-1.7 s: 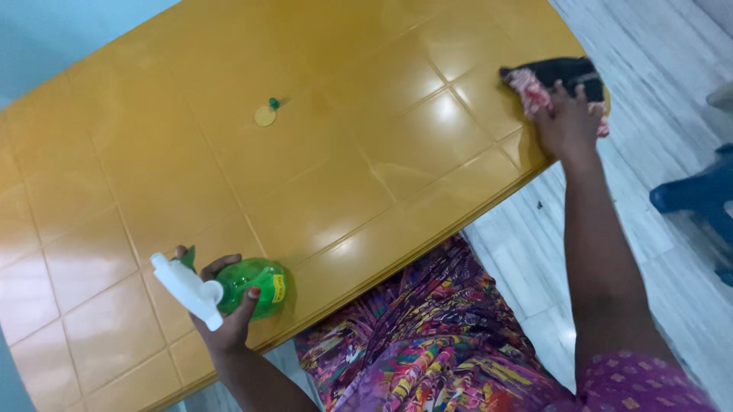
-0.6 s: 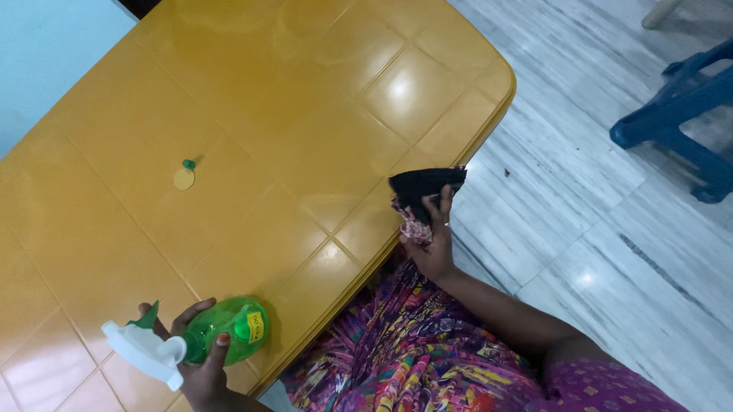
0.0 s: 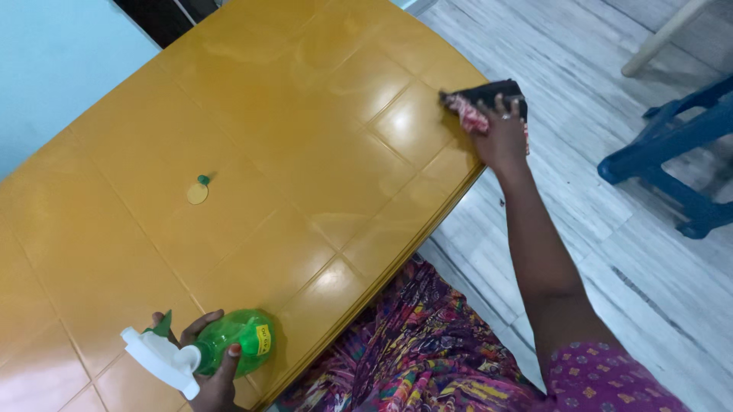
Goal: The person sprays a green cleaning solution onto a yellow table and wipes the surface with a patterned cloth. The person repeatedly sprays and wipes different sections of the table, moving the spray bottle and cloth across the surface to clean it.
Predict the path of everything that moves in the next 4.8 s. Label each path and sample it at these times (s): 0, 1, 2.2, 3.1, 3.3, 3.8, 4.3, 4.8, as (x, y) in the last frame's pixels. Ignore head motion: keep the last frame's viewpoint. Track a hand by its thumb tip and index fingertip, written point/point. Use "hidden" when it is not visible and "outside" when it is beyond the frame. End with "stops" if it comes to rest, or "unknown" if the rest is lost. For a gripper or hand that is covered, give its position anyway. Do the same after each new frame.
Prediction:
green spray bottle: (218, 347) (215, 356) outside outside outside outside outside outside
black and pink patterned cloth: (488, 109) (433, 63) (218, 229) (234, 150) (222, 129) (190, 174) (276, 233) (197, 210)
small green cap: (203, 180) (203, 180) (203, 180) (203, 180) (203, 180) (196, 202) (174, 210) (154, 212)
left hand: (239, 342)/(165, 313) (233, 349)/(192, 329) outside outside outside outside outside (167, 410)/outside
right hand: (467, 131)/(476, 101) (414, 84)/(424, 51) (242, 241)/(209, 231) (248, 160)/(255, 149) (231, 136)/(233, 127) (210, 174)/(206, 164) (306, 247)/(282, 239) (219, 207)/(199, 204)

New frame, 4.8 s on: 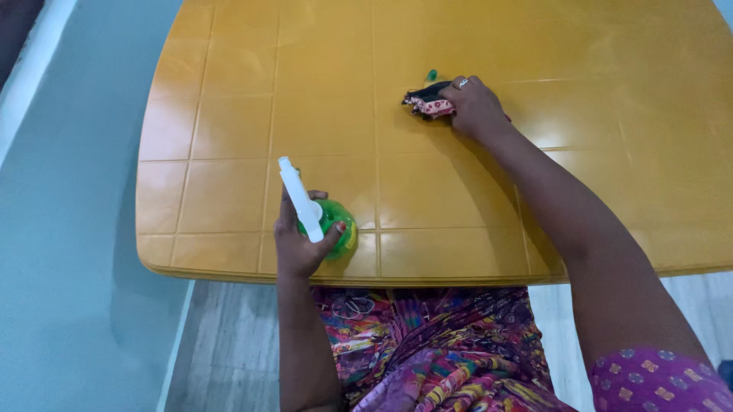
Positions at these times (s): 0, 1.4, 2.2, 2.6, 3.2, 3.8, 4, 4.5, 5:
green spray bottle: (322, 222) (322, 218) (330, 218) (331, 218) (330, 216) (333, 212) (332, 212) (347, 208) (336, 202)
black and pink patterned cloth: (435, 101) (439, 18) (433, 62) (448, 42) (433, 59) (497, 24) (502, 91) (509, 133) (509, 133)
small green cap: (432, 76) (435, 96) stops
left hand: (341, 226)/(295, 177) (343, 223)/(284, 174) (348, 221)/(301, 168) (347, 223)/(303, 171) (347, 219)/(301, 166) (352, 216)/(312, 168) (349, 215)/(309, 168) (367, 213)/(314, 156) (356, 207)/(305, 148)
right hand: (453, 112)/(442, 97) (430, 36)/(425, 32) (436, 77)/(428, 65) (458, 57)/(458, 49) (433, 83)/(435, 65) (500, 49)/(510, 29) (478, 123)/(504, 85) (416, 83)/(417, 78) (452, 92)/(470, 56)

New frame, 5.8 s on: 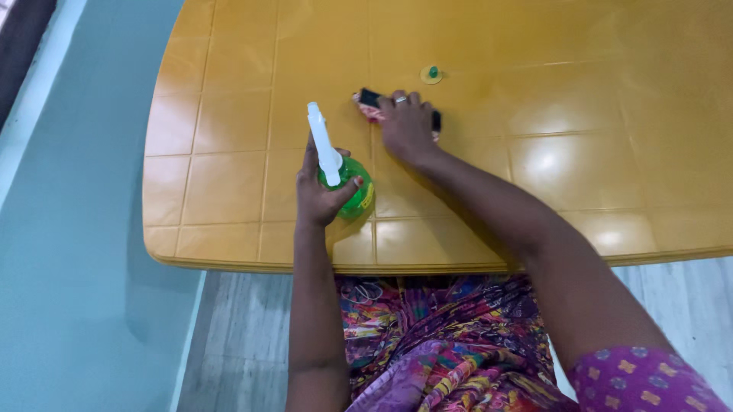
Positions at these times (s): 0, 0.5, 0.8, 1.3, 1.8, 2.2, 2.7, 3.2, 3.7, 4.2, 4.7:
green spray bottle: (341, 177) (349, 176) (351, 176) (350, 172) (351, 178) (358, 177) (358, 180) (361, 173) (309, 185) (281, 189) (311, 189)
black and pink patterned cloth: (389, 112) (643, 87) (553, 142) (671, 169) (451, 203) (707, 87) (517, 33) outside (449, 208) (616, 127) (338, 143)
left hand: (359, 180)/(318, 126) (366, 177)/(328, 125) (369, 177)/(332, 128) (370, 172)/(325, 126) (370, 180)/(331, 126) (374, 181)/(335, 131) (377, 185)/(334, 133) (384, 180)/(342, 131) (328, 182)/(276, 149) (301, 187)/(245, 146) (334, 193)/(271, 141)
right hand: (382, 120)/(379, 100) (641, 104)/(648, 87) (541, 168)/(557, 143) (667, 198)/(677, 175) (460, 231)/(456, 203) (699, 107)/(726, 98) (522, 60)/(527, 39) outside (462, 244)/(458, 217) (610, 157)/(623, 140) (367, 155)/(357, 134)

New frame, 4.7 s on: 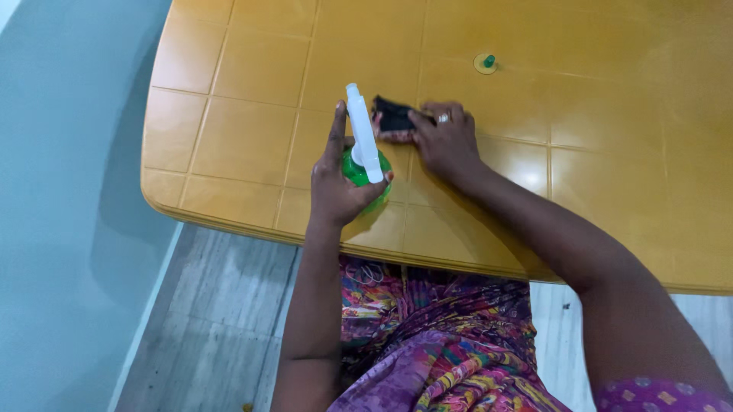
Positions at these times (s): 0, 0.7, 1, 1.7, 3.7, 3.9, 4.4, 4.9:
green spray bottle: (365, 166) (360, 171) (372, 167) (363, 189) (336, 176) (334, 181) (323, 190) (327, 193)
black and pink patterned cloth: (397, 121) (468, 236) (583, 168) (587, 205) outside (381, 45) (400, 94) (392, 232)
left hand: (388, 175)/(333, 104) (384, 178)/(329, 111) (394, 186)/(345, 110) (379, 192)/(355, 124) (360, 190)/(325, 125) (358, 191)/(320, 125) (343, 187)/(293, 126) (344, 185)/(295, 128)
right hand: (415, 140)/(411, 115) (495, 256)/(475, 239) (579, 194)/(589, 175) (586, 229)/(595, 215) (424, 6)/(425, 1) (397, 71)/(388, 44) (419, 114)/(407, 89) (413, 255)/(397, 225)

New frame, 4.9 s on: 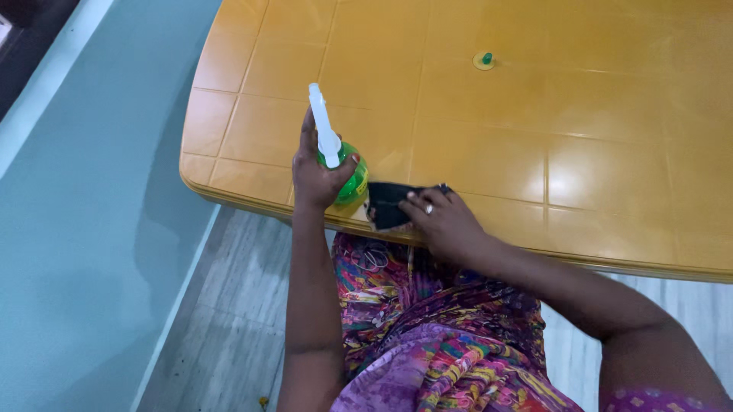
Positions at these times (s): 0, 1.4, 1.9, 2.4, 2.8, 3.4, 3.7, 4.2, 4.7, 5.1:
green spray bottle: (339, 165) (341, 166) (349, 173) stops
black and pink patterned cloth: (401, 206) (659, 223) (521, 231) outside (544, 229) (635, 204) (630, 122) (550, 150) (672, 166) (634, 205)
left hand: (355, 158)/(310, 105) (355, 163)/(332, 134) (362, 167)/(336, 136) (366, 167)/(336, 133) (363, 171)/(325, 127) (374, 171)/(340, 132) (366, 172)/(340, 141) (372, 168)/(330, 126) (365, 168)/(328, 129) (366, 169)/(340, 135)
right hand: (421, 227)/(406, 199) (631, 240)/(640, 222) (506, 259)/(526, 232) outside (533, 258)/(541, 230) (622, 238)/(627, 209) (614, 152)/(613, 122) (554, 179)/(538, 159) (651, 188)/(649, 169) (621, 236)/(620, 212)

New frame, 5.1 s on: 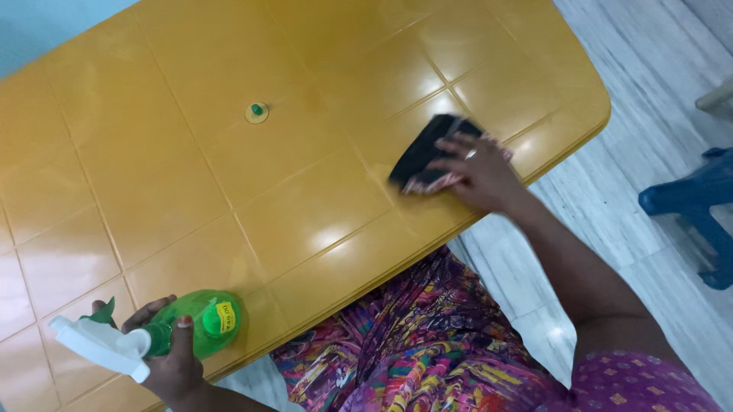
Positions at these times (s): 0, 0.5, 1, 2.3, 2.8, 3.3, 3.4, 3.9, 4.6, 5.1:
green spray bottle: (178, 328) (180, 326) (225, 305) (59, 337) (38, 335) stops
black and pink patterned cloth: (441, 157) (436, 205) (525, 118) (264, 283) (188, 259) (325, 228) (302, 208) (357, 208) (302, 280) (213, 303)
left hand: (187, 314)/(136, 305) (187, 310)/(127, 304) (238, 298)/(199, 280) (56, 328)/(27, 321) (50, 342)/outside (349, 268)/(288, 227) (322, 236)/(263, 196) (371, 247)/(335, 201) (308, 316)/(290, 278) (234, 332)/(196, 306)
right hand: (451, 187)/(437, 170) (450, 230)/(441, 205) (509, 145)/(521, 120) (283, 304)/(248, 294) (205, 286)/(174, 272) (343, 268)/(317, 254) (310, 242)/(288, 224) (371, 235)/(352, 214) (335, 306)/(309, 282) (244, 331)/(211, 301)

